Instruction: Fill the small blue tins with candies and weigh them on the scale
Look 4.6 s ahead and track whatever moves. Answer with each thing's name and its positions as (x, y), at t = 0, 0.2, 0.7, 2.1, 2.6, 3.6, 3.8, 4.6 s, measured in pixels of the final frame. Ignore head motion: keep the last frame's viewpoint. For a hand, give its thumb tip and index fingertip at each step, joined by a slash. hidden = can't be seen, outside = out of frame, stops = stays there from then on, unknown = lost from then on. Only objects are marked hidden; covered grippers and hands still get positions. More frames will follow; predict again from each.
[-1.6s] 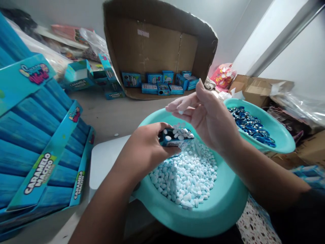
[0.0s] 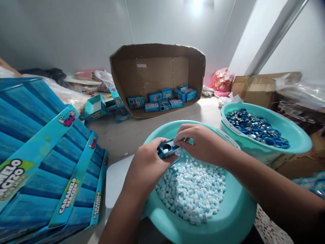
small blue candy tin: (169, 150) (169, 152) (170, 149) (105, 157) (110, 178) (116, 167) (125, 157) (137, 153)
left hand: (176, 155)/(172, 143) (177, 157)/(175, 147) (176, 156)/(166, 140) (118, 155)/(84, 142) (115, 178)/(74, 171) (125, 172)/(112, 161) (134, 168)/(138, 148) (136, 163)/(145, 145)
right hand: (179, 141)/(175, 148) (176, 145)/(170, 150) (182, 138)/(174, 143) (171, 191)/(162, 170) (188, 212)/(170, 195) (160, 165)/(162, 167) (164, 129)/(152, 151) (160, 132)/(153, 151)

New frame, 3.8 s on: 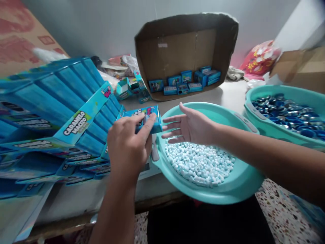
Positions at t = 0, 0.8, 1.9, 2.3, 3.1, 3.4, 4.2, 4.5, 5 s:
small blue candy tin: (144, 120) (153, 120) (140, 134) (140, 134) (141, 133) (141, 134) (140, 129) (141, 125) (148, 120)
left hand: (150, 133)/(154, 116) (153, 130)/(160, 117) (132, 134)/(122, 126) (133, 135)/(125, 127) (146, 138)/(128, 125) (136, 134)/(124, 124) (148, 140)/(150, 124) (150, 138)/(160, 127) (151, 137)/(165, 128)
right hand: (178, 105)/(166, 123) (173, 106)/(167, 125) (188, 168)/(181, 161) (190, 170)/(189, 163) (190, 172)/(188, 163) stops

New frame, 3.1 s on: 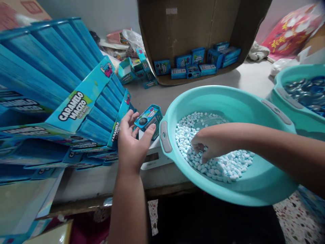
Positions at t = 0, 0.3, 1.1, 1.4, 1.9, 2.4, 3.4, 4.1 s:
small blue candy tin: (149, 121) (150, 122) (149, 116) (150, 110) (159, 105) (146, 124) (145, 124) (145, 127)
left hand: (155, 126)/(135, 110) (145, 121)/(130, 109) (158, 129)/(161, 109) (160, 126)/(173, 114) (161, 125)/(179, 116) (151, 130)/(129, 110) (128, 130)/(123, 111) (132, 128)/(133, 112)
right hand: (203, 164)/(201, 154) (204, 164)/(200, 154) (205, 165)/(200, 154) (205, 165)/(200, 154) (204, 164)/(200, 154) (205, 161)/(202, 154) (211, 156)/(209, 156) (178, 125)/(179, 126)

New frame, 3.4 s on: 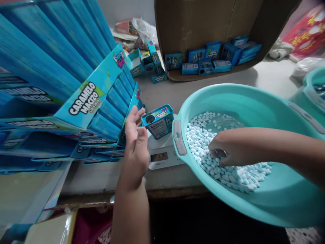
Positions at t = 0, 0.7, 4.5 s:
left hand: (141, 128)/(136, 106) (146, 125)/(145, 108) unknown
right hand: (226, 161)/(223, 161) (197, 126)/(197, 127) (211, 165)/(202, 157)

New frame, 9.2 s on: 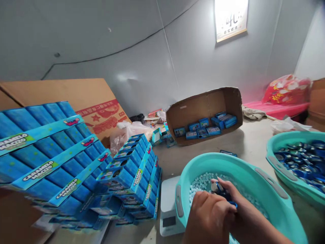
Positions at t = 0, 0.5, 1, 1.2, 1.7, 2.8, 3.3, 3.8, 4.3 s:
handful of blue metal caps: (222, 192) (225, 195) (225, 194) (225, 195) (218, 201) (217, 206) (222, 206) (223, 203) (221, 202)
round blue metal cap: hidden hidden hidden hidden hidden (200, 198) (139, 149) (130, 137) hidden
left hand: (228, 213)/(234, 211) (135, 141)/(133, 139) (143, 136)/(142, 138) (143, 137)/(142, 138) (194, 173)/(191, 160) (201, 198)/(200, 193) (144, 147)/(142, 144) (139, 138)/(135, 138) (143, 140)/(132, 141)
right hand: (214, 178)/(215, 186) (216, 178)/(212, 182) (217, 176)/(213, 180) (217, 177)/(213, 182) (208, 184)/(205, 193) (208, 188)/(207, 202) (210, 186)/(214, 203) (212, 185)/(214, 200) (211, 183)/(214, 199)

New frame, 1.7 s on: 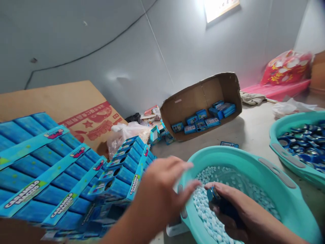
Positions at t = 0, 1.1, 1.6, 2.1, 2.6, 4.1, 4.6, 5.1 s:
handful of blue metal caps: (221, 203) (221, 210) (226, 212) (227, 208) (225, 206) (225, 207) (224, 207) (228, 222)
round blue metal cap: hidden (202, 201) (131, 156) (122, 141) hidden hidden hidden hidden
left hand: (192, 178)/(188, 162) (203, 202)/(202, 194) (135, 154)/(134, 148) (132, 142)/(128, 141) (137, 143)/(126, 145) (133, 155)/(128, 149) (132, 155)/(131, 152) (224, 214)/(224, 196)
right hand: (209, 185)/(207, 194) (210, 192)/(210, 203) (212, 191)/(217, 206) (213, 189)/(217, 203) (212, 187)/(217, 202) (212, 188)/(217, 202) (211, 189)/(217, 204) (209, 201)/(211, 205)

